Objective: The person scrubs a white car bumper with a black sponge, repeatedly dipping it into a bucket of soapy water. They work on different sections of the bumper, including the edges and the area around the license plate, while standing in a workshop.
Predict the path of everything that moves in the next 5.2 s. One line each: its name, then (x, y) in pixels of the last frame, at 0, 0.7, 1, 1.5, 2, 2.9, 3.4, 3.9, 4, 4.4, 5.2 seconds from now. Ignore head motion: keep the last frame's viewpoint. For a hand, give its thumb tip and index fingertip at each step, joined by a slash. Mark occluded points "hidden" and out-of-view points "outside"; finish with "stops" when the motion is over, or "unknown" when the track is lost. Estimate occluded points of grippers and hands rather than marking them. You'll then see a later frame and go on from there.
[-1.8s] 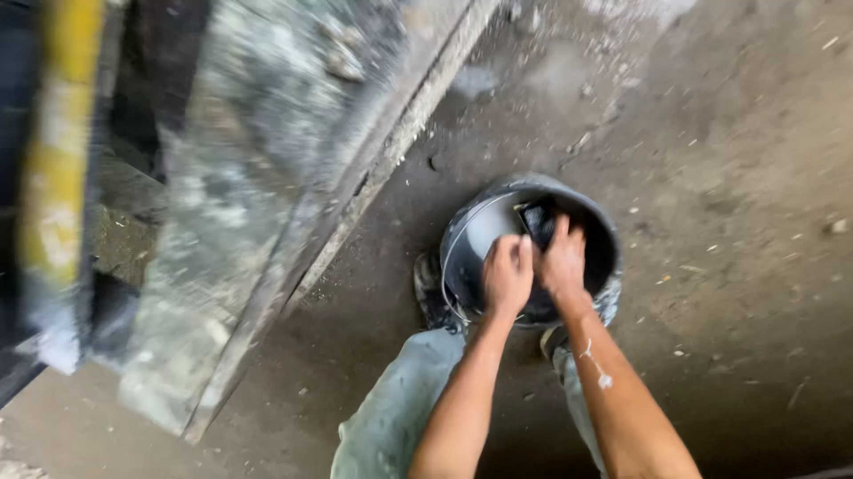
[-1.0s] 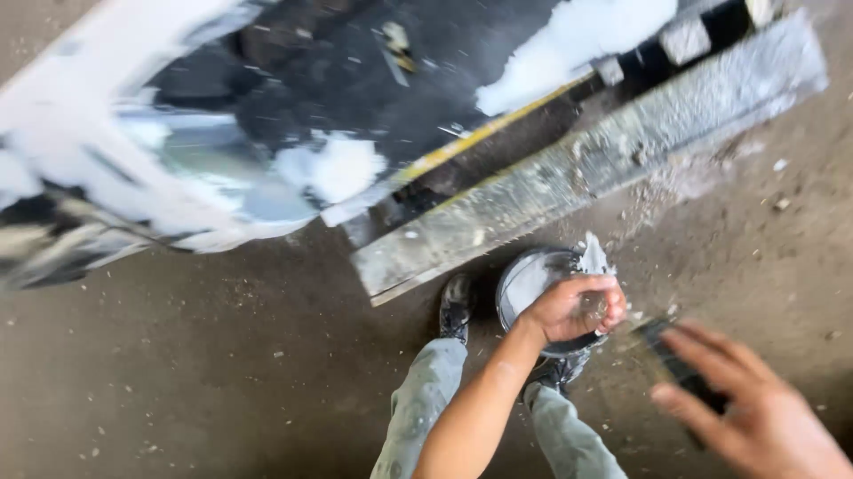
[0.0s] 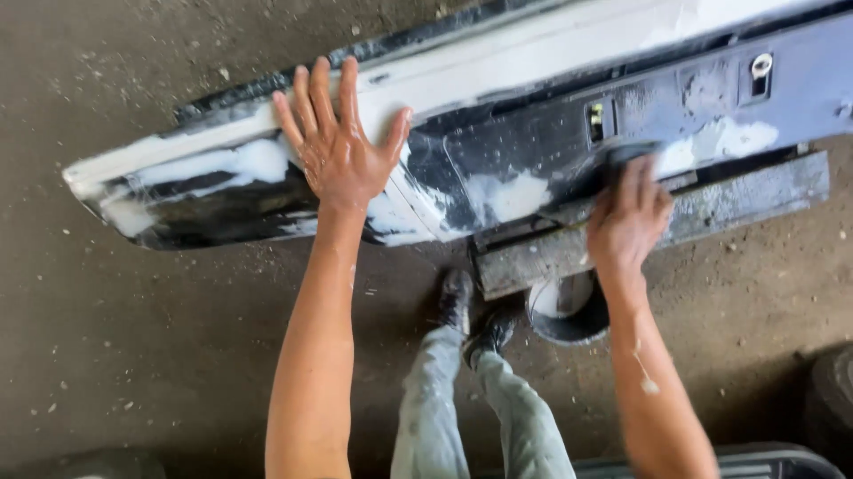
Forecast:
black sanding sponge block: (629, 165) (531, 198) (524, 194) (531, 190) (518, 202) (541, 164) (497, 226) (546, 167) (512, 224) (491, 238) (504, 212)
left hand: (408, 109)/(348, 56) (411, 113)/(356, 55) (402, 114)/(348, 58) (398, 105)/(346, 48) (398, 113)/(347, 54) (399, 122)/(344, 65) (407, 126)/(348, 67) (407, 127)/(352, 70) (409, 128)/(352, 72) (402, 129)/(348, 74) (401, 118)/(351, 58)
right hand: (587, 189)/(607, 159) (504, 246)/(512, 209) (497, 236)/(518, 195) (496, 217)/(525, 196) (503, 215)/(536, 195) (506, 189)/(536, 174) (481, 239)/(510, 226) (519, 189)/(539, 184) (492, 237)/(521, 226) (466, 250)/(498, 233) (494, 218)/(529, 200)

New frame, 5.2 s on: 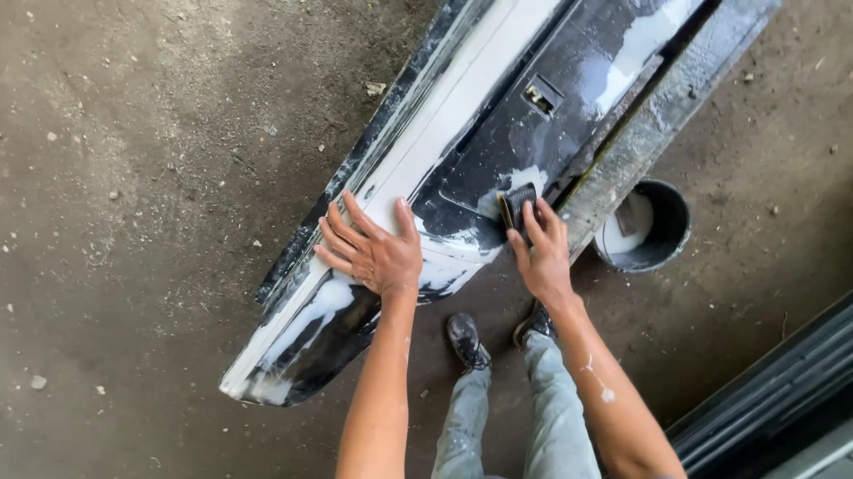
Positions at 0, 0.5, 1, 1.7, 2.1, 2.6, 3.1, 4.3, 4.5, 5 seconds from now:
black sanding sponge block: (520, 209) (520, 148) (514, 200) (521, 181) (531, 142) (519, 208) (534, 145) (521, 207) (545, 160) (524, 203)
right hand: (516, 218)/(531, 187) (514, 171)/(531, 142) (512, 203)/(525, 175) (509, 219)/(520, 191) (512, 170)/(532, 146) (505, 214)/(517, 188) (518, 174)/(532, 151) (514, 210)/(530, 184) (526, 176)/(547, 153) (516, 219)/(523, 195)

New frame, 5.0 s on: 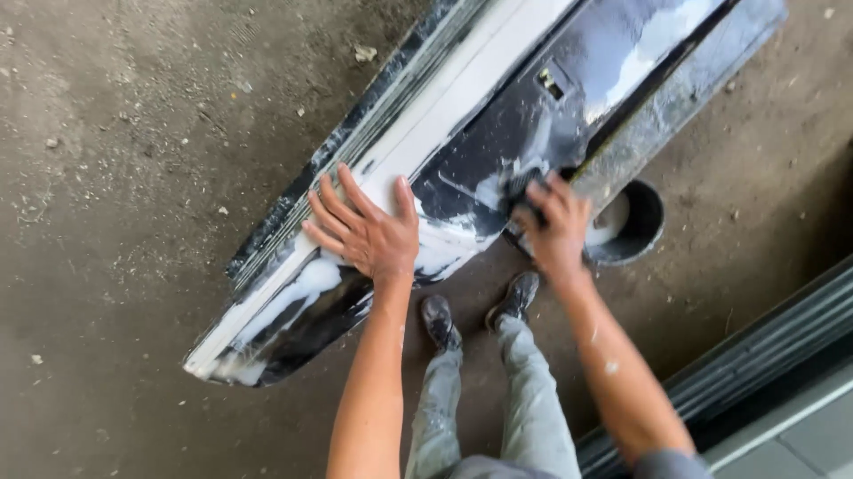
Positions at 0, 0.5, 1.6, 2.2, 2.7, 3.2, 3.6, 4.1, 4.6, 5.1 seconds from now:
black sanding sponge block: (530, 194) (484, 178) (504, 177) (602, 174) (487, 167) (528, 186) (491, 183) (527, 204) (486, 176) (514, 203)
left hand: (399, 181)/(340, 165) (404, 184)/(345, 171) (382, 181)/(331, 179) (382, 182)/(333, 175) (386, 178)/(337, 176) stops
right hand: (519, 211)/(532, 187) (493, 205)/(492, 180) (518, 194)/(508, 171) (604, 147)/(569, 152) (484, 189)/(476, 163) (519, 217)/(512, 197) (501, 194)/(480, 178) (517, 219)/(507, 198) (496, 195)/(476, 176) (515, 223)/(504, 206)

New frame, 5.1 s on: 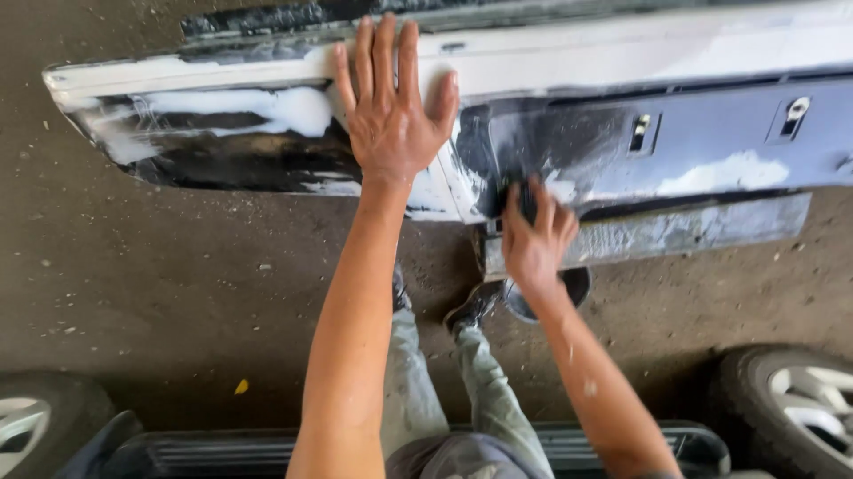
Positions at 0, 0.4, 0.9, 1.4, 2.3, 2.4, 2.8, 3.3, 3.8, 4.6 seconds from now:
black sanding sponge block: (520, 200) (521, 181) (532, 192) (597, 179) (594, 211) (589, 215) (535, 231) (593, 193) (530, 210) (557, 174)
right hand: (505, 217)/(511, 195) (502, 192)/(516, 167) (531, 189)/(551, 166) (560, 195)/(575, 173) (567, 212)/(591, 192) (565, 211)/(589, 192) (508, 225)/(536, 208) (567, 190)/(594, 173) (521, 206)/(544, 188) (535, 178)/(560, 155)

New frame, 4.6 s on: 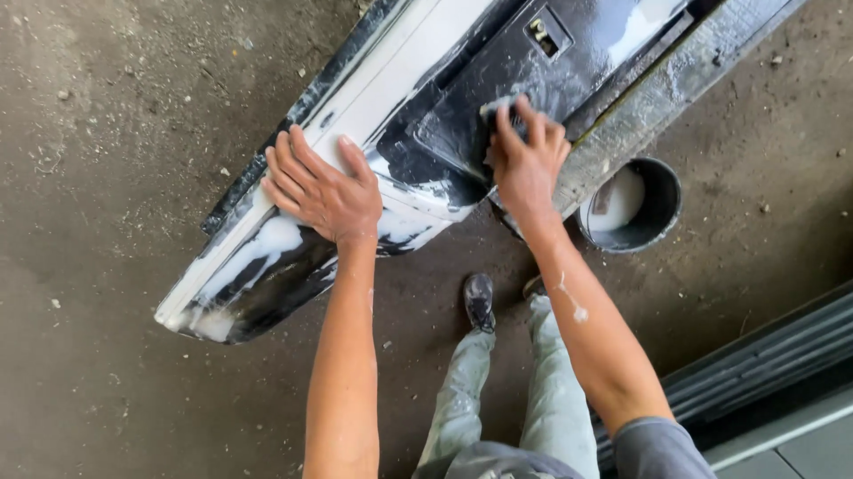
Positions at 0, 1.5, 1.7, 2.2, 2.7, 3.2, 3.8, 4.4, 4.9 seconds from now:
black sanding sponge block: (510, 125) (509, 159) (569, 97) (513, 158) (572, 120) (506, 184) (493, 201) (475, 223) (495, 197)
right hand: (496, 142)/(499, 109) (502, 174)/(510, 142) (540, 121)/(550, 87) (523, 151)/(525, 126) (537, 152)/(540, 125) (496, 188)/(507, 159) (488, 197)/(520, 169) (473, 219)/(499, 191) (484, 194)/(511, 175)

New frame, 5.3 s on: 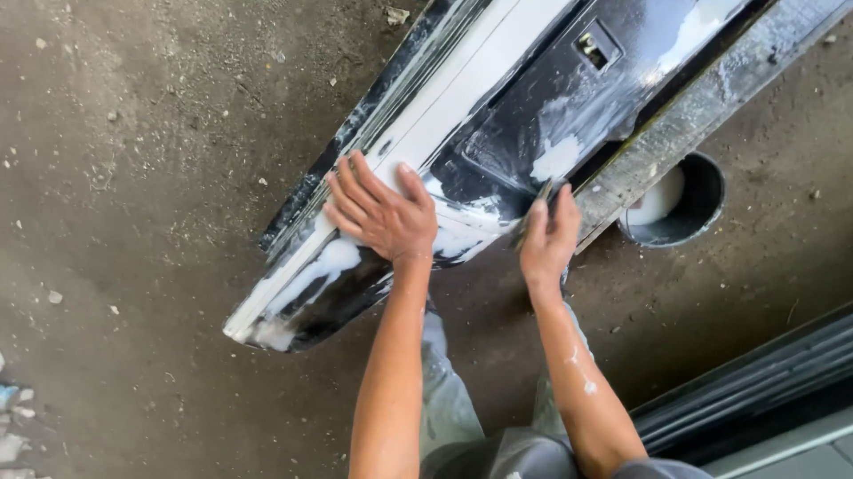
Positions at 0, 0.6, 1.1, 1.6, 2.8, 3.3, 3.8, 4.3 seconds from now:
black sanding sponge block: (541, 209) (529, 220) (496, 244) (520, 222) (526, 218) (501, 236) (544, 204) (504, 239)
left hand: (402, 167)/(352, 153) (437, 168)/(368, 141) (435, 161)/(367, 137) (428, 156)/(359, 133) (429, 154)/(363, 130) (437, 155)/(371, 129) (431, 158)/(364, 132) (439, 155)/(372, 132)
right hand: (527, 218)/(553, 196) (517, 222)/(552, 209) (484, 243)/(516, 230) (506, 217)/(539, 216) (512, 212)/(545, 210) (493, 226)/(533, 221) (522, 205)/(556, 202) (490, 224)/(532, 222)

